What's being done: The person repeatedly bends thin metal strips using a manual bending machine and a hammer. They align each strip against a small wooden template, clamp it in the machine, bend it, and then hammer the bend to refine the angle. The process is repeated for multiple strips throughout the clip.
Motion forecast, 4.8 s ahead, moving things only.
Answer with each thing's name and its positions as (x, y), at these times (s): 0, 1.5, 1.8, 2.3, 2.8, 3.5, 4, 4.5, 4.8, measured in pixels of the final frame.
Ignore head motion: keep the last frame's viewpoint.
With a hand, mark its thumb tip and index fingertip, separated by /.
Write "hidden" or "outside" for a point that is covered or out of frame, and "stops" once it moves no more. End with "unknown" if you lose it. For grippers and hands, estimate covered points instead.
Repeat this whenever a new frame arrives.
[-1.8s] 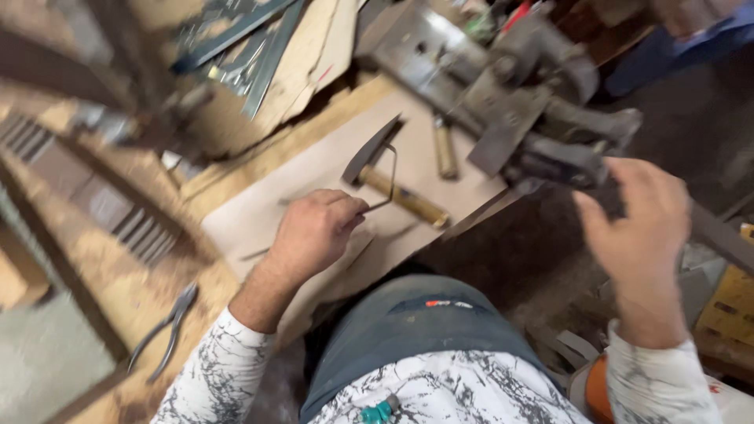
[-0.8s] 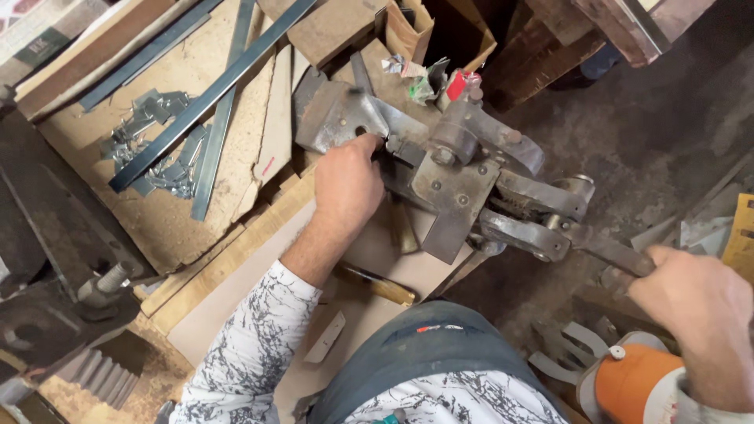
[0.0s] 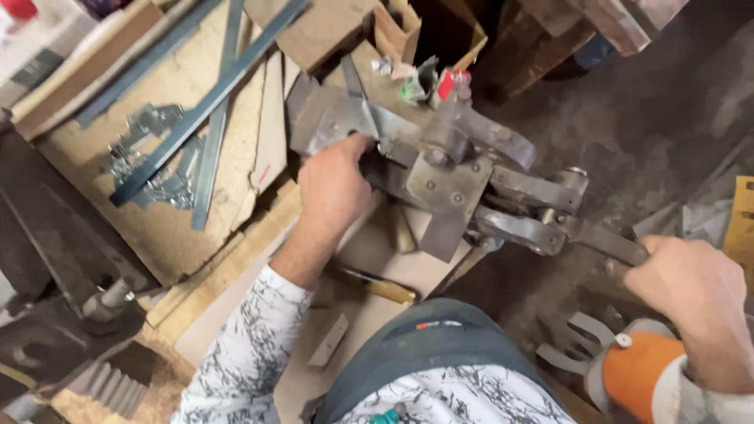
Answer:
bent blue steel strip: (372, 127) (267, 369) (255, 379) (254, 378) (257, 362) (286, 323) (341, 164) (362, 144) (364, 154)
small wooden template: (329, 340) (336, 384) (327, 408) (318, 420) (310, 412) (349, 343) (308, 364) stops
bending machine lever: (610, 244) hidden hidden hidden hidden hidden (599, 256) (632, 277) (636, 279)
left hand: (357, 172)/(374, 146) (332, 406)/(295, 383) outside/(283, 400) outside/(277, 405) outside/(274, 394) (320, 389)/(309, 378) (331, 241)/(335, 229) (341, 175)/(351, 168) (340, 175)/(352, 167)
right hand: (616, 271)/(643, 268) (357, 402)/(334, 391) outside outside outside (362, 370)/(354, 343) (589, 273)/(625, 247) (637, 299)/(671, 296) (649, 305)/(678, 305)

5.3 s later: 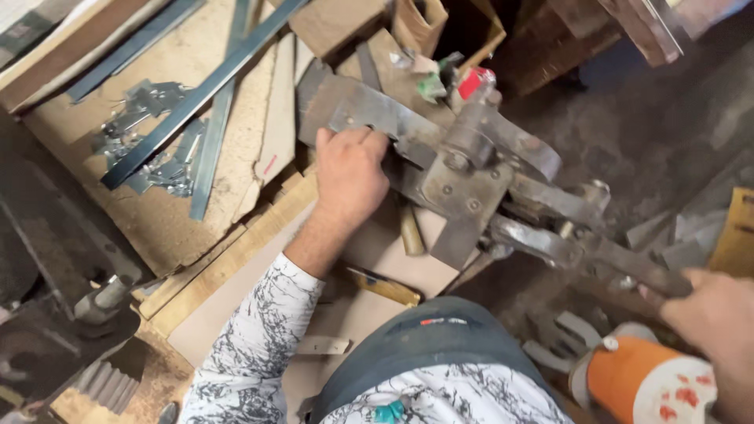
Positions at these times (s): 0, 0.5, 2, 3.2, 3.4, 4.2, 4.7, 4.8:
bent blue steel strip: (391, 137) (374, 160) (266, 317) (252, 344) (252, 378) (296, 386) (291, 380) (298, 380)
small wooden template: (323, 345) (323, 345) (293, 378) (307, 411) outside outside stops
thin needle file: (316, 362) (316, 362) (316, 362) (316, 362) (290, 344) outside outside outside
bending machine lever: (642, 270) (734, 351) hidden hidden hidden hidden hidden hidden
left hand: (371, 163)/(380, 156) (369, 242)/(355, 231) (293, 395)/(268, 364) outside/(289, 398) outside/(304, 421) outside outside outside
right hand: (642, 294)/(668, 292) (573, 295)/(605, 268) (305, 418)/(284, 393) (316, 333)/(315, 303) (320, 299)/(333, 289) outside stops

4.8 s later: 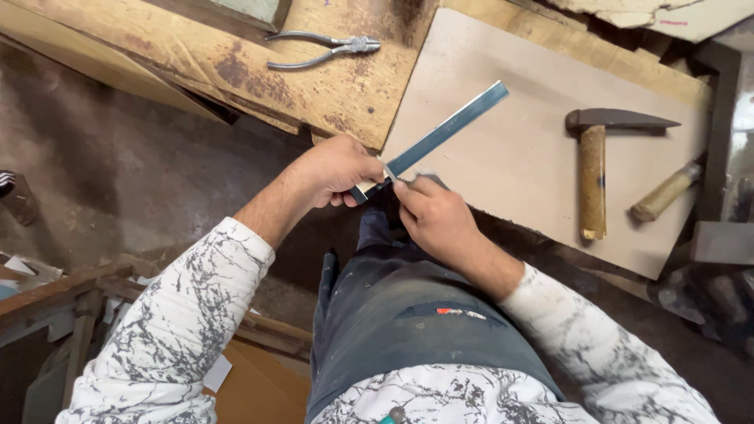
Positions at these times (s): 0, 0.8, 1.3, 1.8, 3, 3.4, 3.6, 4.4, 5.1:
bent blue steel strip: (434, 139) (433, 139) (439, 139) (357, 137) (456, 123) (452, 118) (453, 117) (453, 95) (502, 22)
small wooden template: (369, 185) (371, 185) (375, 181) (370, 167) (387, 165) (385, 161) (387, 161) (416, 150) (413, 143)
thin needle file: (392, 177) (420, 181) (422, 206) (462, 195) (414, 185) (405, 179) (401, 162) hidden hidden
left hand: (382, 172)/(370, 183) (381, 174)/(373, 185) (384, 177)/(376, 189) (371, 160)/(352, 150) (386, 163)/(367, 158) (387, 162)/(366, 156) (388, 163)/(367, 157) (420, 140)/(404, 117) (434, 30)/outside
right hand: (400, 202)/(393, 185) (431, 216)/(425, 198) (435, 232)/(426, 214) (466, 220)/(469, 200) (416, 212)/(414, 194) (409, 213)/(409, 195) (399, 191)/(400, 175) (485, 123)/(496, 71) (523, 32)/(520, 44)

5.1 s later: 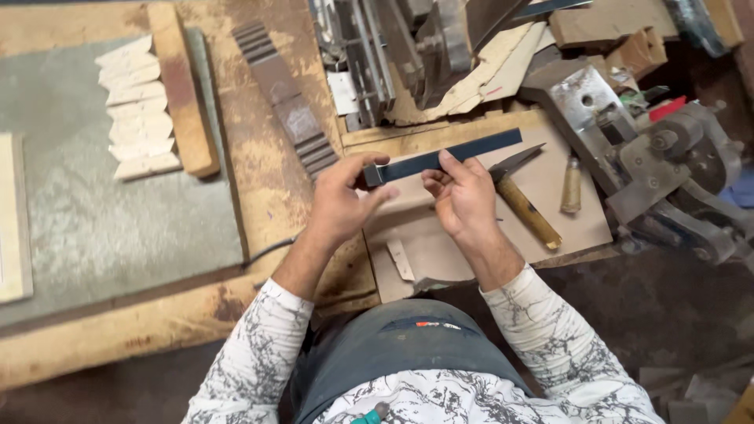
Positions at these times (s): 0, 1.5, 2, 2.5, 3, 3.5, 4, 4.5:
bent blue steel strip: (434, 159) (364, 20) (356, 16) (351, 98) (366, 186) (347, 86) (356, 29) (360, 24)
long metal shear lever: hidden hidden hidden hidden outside outside (546, 77) (575, 193)
left hand: (393, 189)/(383, 158) (372, 29)/(360, 22) (368, 22)/(354, 10) (374, 118)/(370, 100) (342, 210)/(358, 151) (361, 97)/(354, 79) (367, 41)/(358, 32) (370, 35)/(361, 26)

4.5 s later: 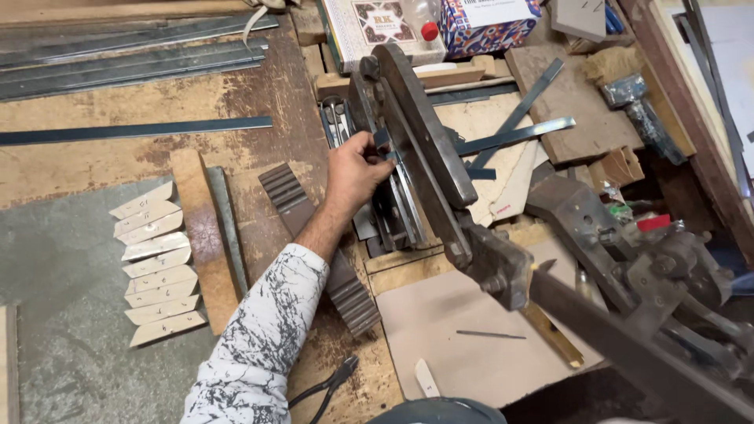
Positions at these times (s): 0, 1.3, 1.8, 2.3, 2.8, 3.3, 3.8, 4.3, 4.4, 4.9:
bent blue steel strip: (381, 147) (379, 144) (372, 187) (406, 399) (459, 415) outside outside outside outside outside
small wooden template: (426, 379) (426, 379) (426, 379) (426, 379) (446, 387) (482, 400) outside outside outside (64, 372)
long metal shear lever: (636, 353) (593, 368) (587, 369) hidden hidden hidden hidden (642, 200) stops
left hand: (392, 157)/(381, 149) (387, 150)/(376, 144) (384, 183)/(373, 170) (405, 406)/(393, 355) (449, 399)/(434, 380) (483, 413)/(463, 378) outside outside outside outside
right hand: (601, 304)/(619, 307) (584, 397)/outside outside (561, 259)/(594, 221) outside/(462, 397) outside/(503, 415) outside outside outside (96, 391)/(97, 359)

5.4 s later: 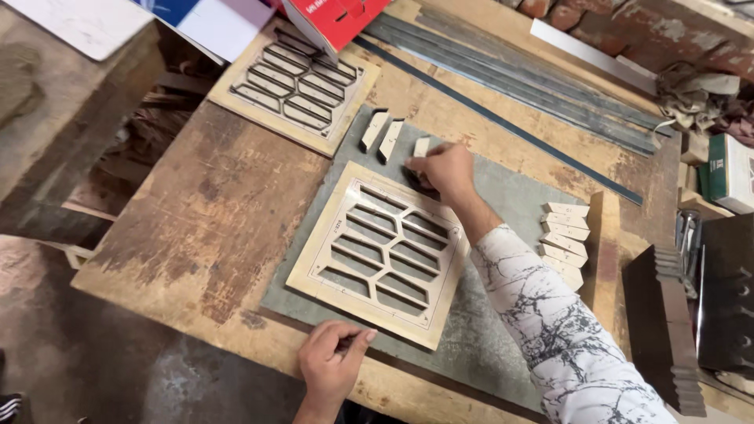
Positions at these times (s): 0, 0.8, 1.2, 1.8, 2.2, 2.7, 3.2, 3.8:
bent blue steel strip: (417, 163) (406, 139) (406, 139) (406, 139) hidden hidden hidden hidden
small wooden template: (422, 153) (406, 139) (406, 139) (406, 139) (406, 139) (406, 139) hidden hidden
small wooden template: (552, 306) (552, 306) (546, 297) outside outside outside outside outside
small wooden template: (540, 281) (540, 281) (551, 282) (522, 284) stops
short blue steel strip: outside outside outside outside outside (730, 335) outside outside
left hand: (369, 329)/(355, 331) (366, 318)/(353, 317) (368, 316)/(356, 319) outside outside outside outside outside
right hand: (409, 162)/(422, 165) (550, 254)/(556, 244) (544, 310)/(567, 293) outside outside (737, 348)/(736, 340) outside outside

